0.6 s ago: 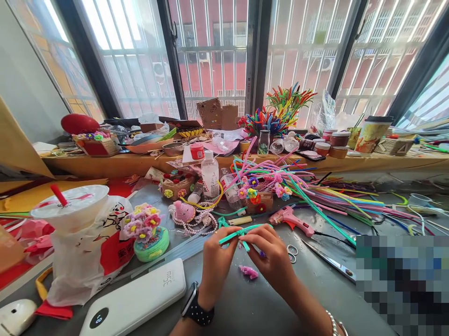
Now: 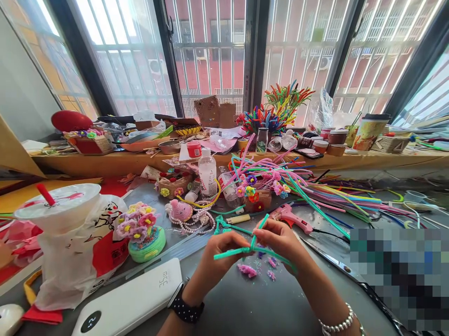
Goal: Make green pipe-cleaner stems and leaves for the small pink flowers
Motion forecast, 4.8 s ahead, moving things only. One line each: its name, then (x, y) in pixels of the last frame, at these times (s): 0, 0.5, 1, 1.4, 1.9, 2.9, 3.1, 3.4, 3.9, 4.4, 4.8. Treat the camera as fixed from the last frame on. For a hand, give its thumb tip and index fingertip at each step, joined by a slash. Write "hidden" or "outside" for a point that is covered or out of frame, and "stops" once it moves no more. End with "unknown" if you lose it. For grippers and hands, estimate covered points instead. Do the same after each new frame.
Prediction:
green pipe-cleaner stem with twisted leaves: (252, 249) (249, 247) (238, 233) (232, 225) (231, 226) (236, 229) (241, 234) (251, 245) (245, 243) (242, 243) (236, 230)
left hand: (251, 252)/(252, 250) (253, 251)/(252, 234) (243, 237)/(243, 230) (235, 230)/(236, 226) (235, 230)/(235, 226) (233, 235)/(241, 225) (236, 240)/(247, 229) (244, 245)/(257, 244) (247, 245)/(251, 249) (249, 246)/(252, 243) (239, 234)/(240, 225)
right hand: (254, 233)/(257, 237) (252, 233)/(254, 240) (248, 237)/(247, 242) (243, 240)/(238, 240) (246, 239)/(239, 239) (250, 242)/(242, 242) (255, 238)/(249, 242) (261, 230)/(255, 234) (254, 225)/(254, 232) (251, 230)/(250, 238) (247, 233)/(245, 241)

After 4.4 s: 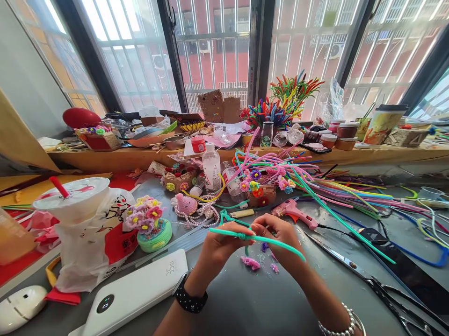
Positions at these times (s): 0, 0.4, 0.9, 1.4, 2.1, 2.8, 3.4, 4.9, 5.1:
green pipe-cleaner stem with twisted leaves: (245, 237) (239, 224) (233, 219) (236, 219) (243, 229) (242, 240) (239, 226) (238, 222) (237, 220)
left hand: (251, 240)/(254, 237) (241, 228)/(242, 219) (235, 224)/(236, 217) (236, 226)/(237, 213) (239, 231)/(249, 224) (247, 239)/(249, 245) (243, 232)/(246, 225) (240, 225)/(241, 224) (238, 223)/(238, 221)
right hand: (253, 224)/(253, 232) (250, 227)/(248, 235) (250, 233)/(246, 238) (252, 234)/(250, 241) (254, 242)/(253, 249) (257, 223)/(260, 241) (251, 229)/(256, 248) (262, 223)/(257, 213) (259, 223)/(255, 215)

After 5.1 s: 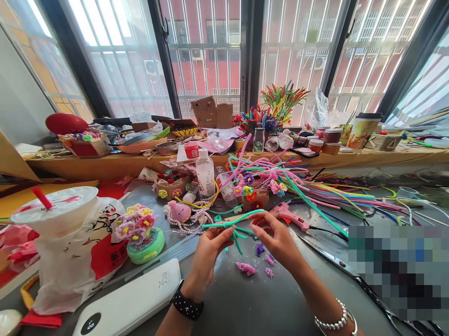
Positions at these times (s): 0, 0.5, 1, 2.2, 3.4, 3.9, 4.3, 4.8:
green pipe-cleaner stem with twisted leaves: (232, 225) (235, 228) (238, 239) (243, 240) (239, 234) (245, 243) (245, 248) (247, 249)
left hand: (233, 229)/(233, 226) (234, 228)/(235, 230) (237, 233)/(242, 237) (248, 242)/(248, 236) (240, 236)/(245, 233) (247, 244)/(251, 252) (249, 251)/(248, 266) (252, 254)/(253, 259)
right hand: (254, 227)/(250, 220) (236, 249)/(238, 256) (247, 242)/(249, 247) (252, 226)/(248, 232) (251, 237)/(240, 234) (244, 238)/(248, 245) (243, 243)/(250, 248) (244, 240)/(252, 247)

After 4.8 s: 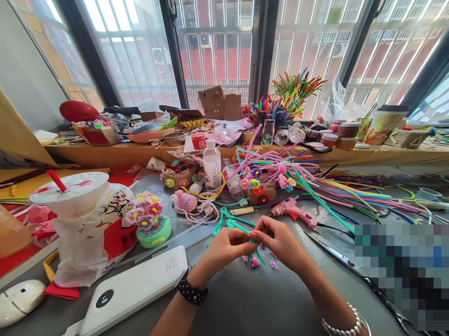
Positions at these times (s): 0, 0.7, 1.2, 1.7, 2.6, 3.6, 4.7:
green pipe-cleaner stem with twisted leaves: (252, 241) (250, 232) (250, 233) (244, 224) (245, 225) (251, 226) (249, 224)
left hand: (258, 246)/(258, 251) (254, 238)/(256, 250) (255, 240)/(257, 242) (251, 231)/(250, 219) (246, 226)/(241, 229) (252, 231)/(251, 231) (254, 231)/(252, 234)
right hand: (250, 232)/(258, 239) (252, 231)/(253, 237) (250, 228)/(254, 242) (255, 226)/(247, 222) (248, 232)/(241, 218) (252, 228)/(254, 229) (257, 220)/(258, 210)

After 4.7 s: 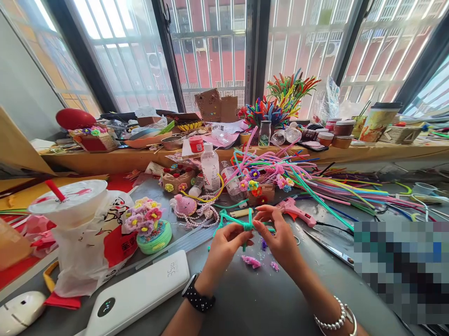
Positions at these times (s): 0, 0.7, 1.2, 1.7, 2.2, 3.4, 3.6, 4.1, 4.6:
left hand: (253, 232)/(252, 236) (247, 228)/(249, 229) (251, 233)/(246, 237) (251, 235)/(246, 220) (255, 240)/(246, 220) (242, 241)/(247, 237) (241, 239)/(247, 235) (242, 227)/(246, 224) (249, 229)/(251, 229)
right hand: (257, 222)/(257, 212) (253, 226)/(244, 226) (253, 226)/(246, 230) (250, 227)/(246, 237) (251, 225)/(251, 234) (250, 229)/(252, 240) (250, 229)/(251, 240) (250, 230)/(250, 239) (251, 227)/(247, 230)

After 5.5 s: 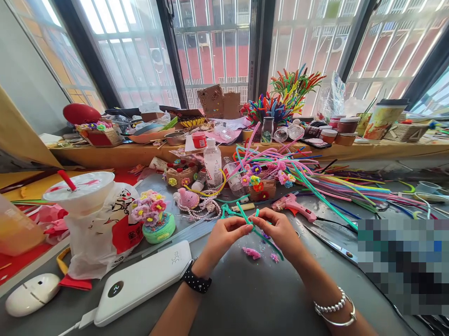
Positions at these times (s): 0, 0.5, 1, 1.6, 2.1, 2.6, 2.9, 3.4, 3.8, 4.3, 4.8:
green pipe-cleaner stem with twisted leaves: (251, 224) (251, 228) (249, 226) (244, 217) (247, 219) (245, 220) (243, 220) (241, 218) (244, 214) (244, 215) (250, 216)
left hand: (254, 228)/(256, 231) (253, 230)/(259, 233) (249, 220)/(252, 225) (246, 219)/(249, 218) (247, 220)/(249, 222) (245, 218)/(249, 220) (243, 218)/(247, 220) (240, 216)/(246, 217) (248, 222)/(249, 213) stops
right hand: (252, 219)/(251, 223) (251, 221)/(250, 226) (253, 218)/(254, 224) (248, 225)/(246, 219) (252, 222)/(246, 219) (252, 223)/(244, 223) (252, 227)/(241, 222) (252, 228)/(238, 222) (256, 224)/(243, 219) (254, 220)/(248, 217) (254, 219)/(251, 224)

